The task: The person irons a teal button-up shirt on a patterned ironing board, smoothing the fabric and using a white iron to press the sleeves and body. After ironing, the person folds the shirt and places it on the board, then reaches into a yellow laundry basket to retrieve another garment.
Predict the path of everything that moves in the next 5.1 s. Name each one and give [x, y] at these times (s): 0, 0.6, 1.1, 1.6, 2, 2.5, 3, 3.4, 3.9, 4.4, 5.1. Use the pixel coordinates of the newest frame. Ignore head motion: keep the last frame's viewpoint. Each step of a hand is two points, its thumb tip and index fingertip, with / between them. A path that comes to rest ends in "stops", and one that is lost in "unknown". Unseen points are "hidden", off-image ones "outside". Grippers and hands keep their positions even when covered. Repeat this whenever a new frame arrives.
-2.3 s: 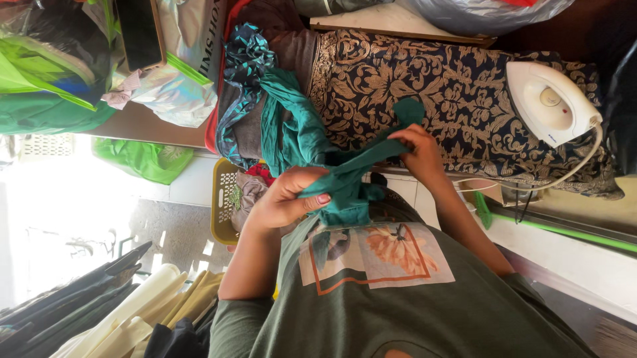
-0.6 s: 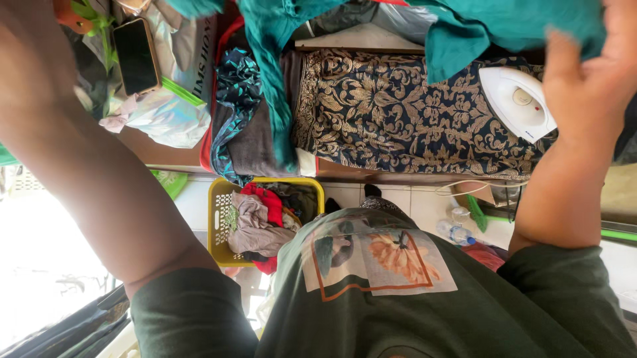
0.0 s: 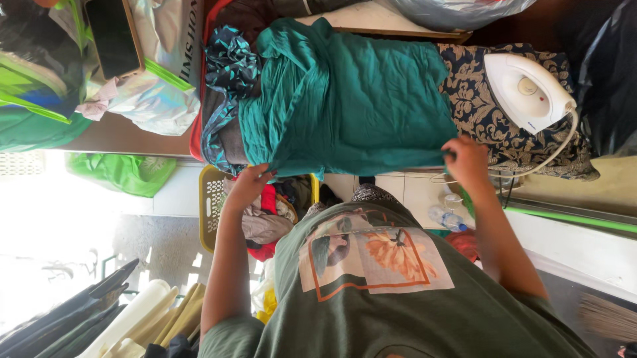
teal button-up shirt: [346, 99] [355, 103] [349, 100] [345, 96] [347, 97] [344, 100] [336, 99] [331, 97] [327, 95] [312, 99] [306, 113]
left hand: [273, 175]/[270, 173] [293, 193]/[291, 190] [275, 176]/[275, 171] [270, 165]/[269, 164] [268, 164]/[266, 163] [268, 171]/[266, 168] [268, 165]/[266, 159] [249, 123]/[243, 116] [225, 78]/[219, 79] [257, 126]/[242, 111] [251, 130]/[237, 116]
right hand: [448, 157]/[445, 150] [491, 129]/[484, 125] [396, 135]/[404, 112] [444, 129]/[447, 124] [453, 133]/[453, 123] [420, 128]/[436, 106] [423, 130]/[440, 108] [418, 128]/[435, 105] [414, 130]/[430, 106] [388, 115]/[391, 91] [318, 47]/[314, 44]

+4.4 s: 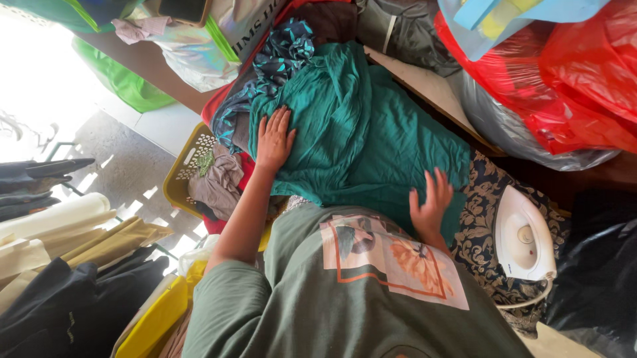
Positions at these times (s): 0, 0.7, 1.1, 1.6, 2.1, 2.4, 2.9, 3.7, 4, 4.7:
teal button-up shirt: [358, 139] [346, 147] [355, 144] [374, 151] [384, 162] [380, 159] [386, 160] [380, 156] [385, 153] [389, 142]
left hand: [297, 132]/[293, 112] [290, 131]/[286, 113] [295, 138]/[296, 134] [294, 166]/[312, 178] [279, 165]/[289, 165] [283, 175]/[291, 173] [267, 177]/[264, 171] [334, 161]/[332, 154] [349, 157]/[349, 138] [343, 131]/[343, 107]
right hand: [412, 190]/[426, 173] [389, 102]/[387, 97] [415, 147]/[398, 141] [467, 170]/[444, 152] [505, 205]/[497, 188] [457, 235]/[455, 232] [466, 252]/[481, 244] [452, 213]/[454, 206] [443, 190]/[457, 176] [448, 183]/[464, 171]

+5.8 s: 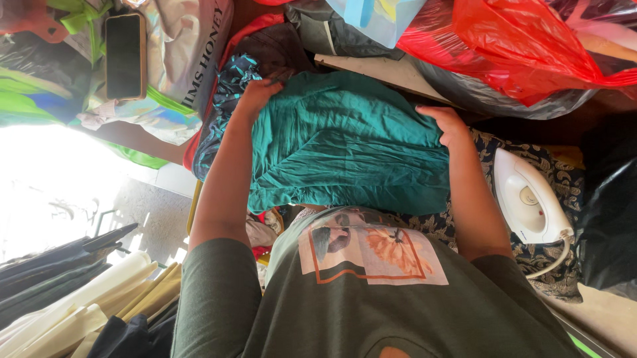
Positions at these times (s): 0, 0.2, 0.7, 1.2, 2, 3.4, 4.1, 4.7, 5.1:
teal button-up shirt: [348, 144] [346, 143] [343, 167] [337, 165] [347, 171] [331, 169] [326, 173] [337, 169] [347, 165]
left hand: [279, 85]/[273, 88] [255, 67]/[257, 70] [257, 137]/[254, 136] [255, 182]/[249, 172] [281, 173]/[271, 156] [263, 171]/[252, 155] [265, 168]/[253, 152] [267, 165]/[257, 147] [263, 159]/[259, 143]
right hand: [424, 106]/[421, 105] [444, 101]/[442, 95] [432, 145]/[432, 143] [445, 167]/[445, 164] [407, 161]/[403, 152] [339, 133]/[335, 120] [316, 129]/[317, 130] [378, 185]/[388, 160] [418, 211]/[435, 185]

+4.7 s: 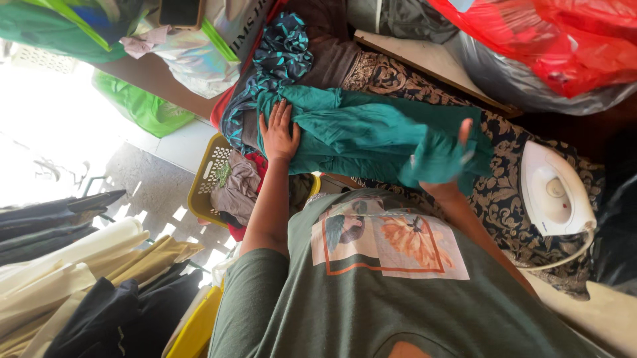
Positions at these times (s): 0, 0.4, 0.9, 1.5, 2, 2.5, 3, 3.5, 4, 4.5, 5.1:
teal button-up shirt: [370, 137] [378, 136] [386, 143] [386, 142] [384, 141] [386, 140] [389, 140] [390, 139] [388, 139] [387, 132] [388, 132]
left hand: [296, 125]/[288, 105] [292, 119]/[290, 102] [299, 97]/[292, 85] [308, 94]/[302, 84] [342, 123]/[336, 104] [337, 141]/[342, 131] [322, 152]/[325, 147] [308, 153]/[310, 145] [300, 100]/[283, 93] [288, 80]/[275, 73] [315, 103]/[298, 82]
right hand: [411, 157]/[429, 131] [442, 192]/[465, 168] [454, 190]/[449, 188] [478, 137]/[487, 134] [468, 135]/[477, 125] [457, 156]/[457, 148] [474, 175]/[472, 170] [485, 172]/[485, 165] [484, 118]/[493, 116] [484, 108]/[496, 95] [440, 134]/[453, 112]

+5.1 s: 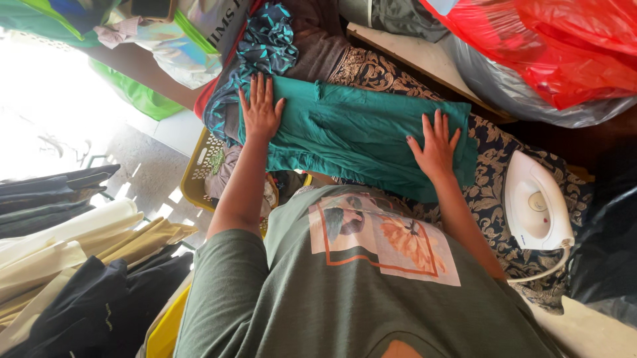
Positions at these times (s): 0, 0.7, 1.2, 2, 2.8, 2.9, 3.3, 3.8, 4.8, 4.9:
teal button-up shirt: [356, 134] [356, 134] [346, 132] [342, 138] [351, 136] [352, 136] [352, 131] [347, 134] [342, 135] [342, 133]
left hand: [284, 100]/[268, 77] [284, 97]/[262, 74] [280, 116]/[280, 105] [271, 101]/[265, 88] [344, 136]/[334, 104] [346, 136]/[336, 104] [353, 143]/[352, 114] [350, 146]/[349, 117] [250, 97]/[250, 81] [254, 96]/[256, 86]
right hand: [408, 139]/[424, 117] [431, 184]/[431, 179] [434, 184]/[435, 180] [453, 140]/[460, 134] [481, 143]/[482, 138] [474, 147]/[485, 139] [474, 154]/[480, 147] [457, 136]/[475, 121] [391, 143]/[404, 121] [391, 141]/[404, 120]

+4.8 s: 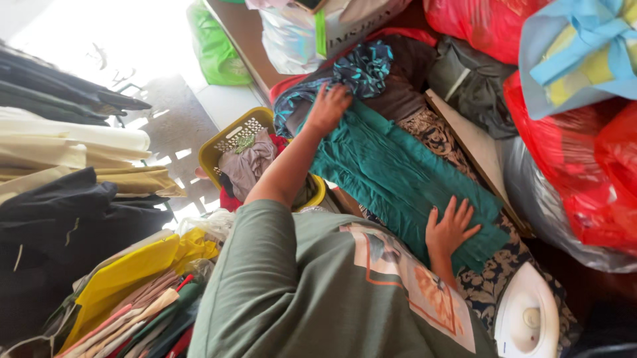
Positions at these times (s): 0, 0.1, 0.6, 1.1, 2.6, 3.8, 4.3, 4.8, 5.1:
teal button-up shirt: [396, 179] [397, 177] [400, 176] [400, 177] [404, 179] [376, 153] stops
left hand: [338, 108]/[347, 95] [341, 108]/[348, 102] [339, 94]/[343, 87] [377, 149]/[373, 124] [360, 150]/[358, 126] [350, 145]/[344, 131] [343, 149]/[341, 142] [324, 153]/[324, 148] [362, 144]/[350, 131]
right hand: [435, 208]/[455, 197] [435, 207]/[455, 195] [436, 207]/[455, 196] [439, 204]/[459, 192] [483, 231]/[494, 227] [413, 208]/[427, 193] [388, 203]/[404, 180] [384, 206]/[396, 182] [386, 206]/[398, 182]

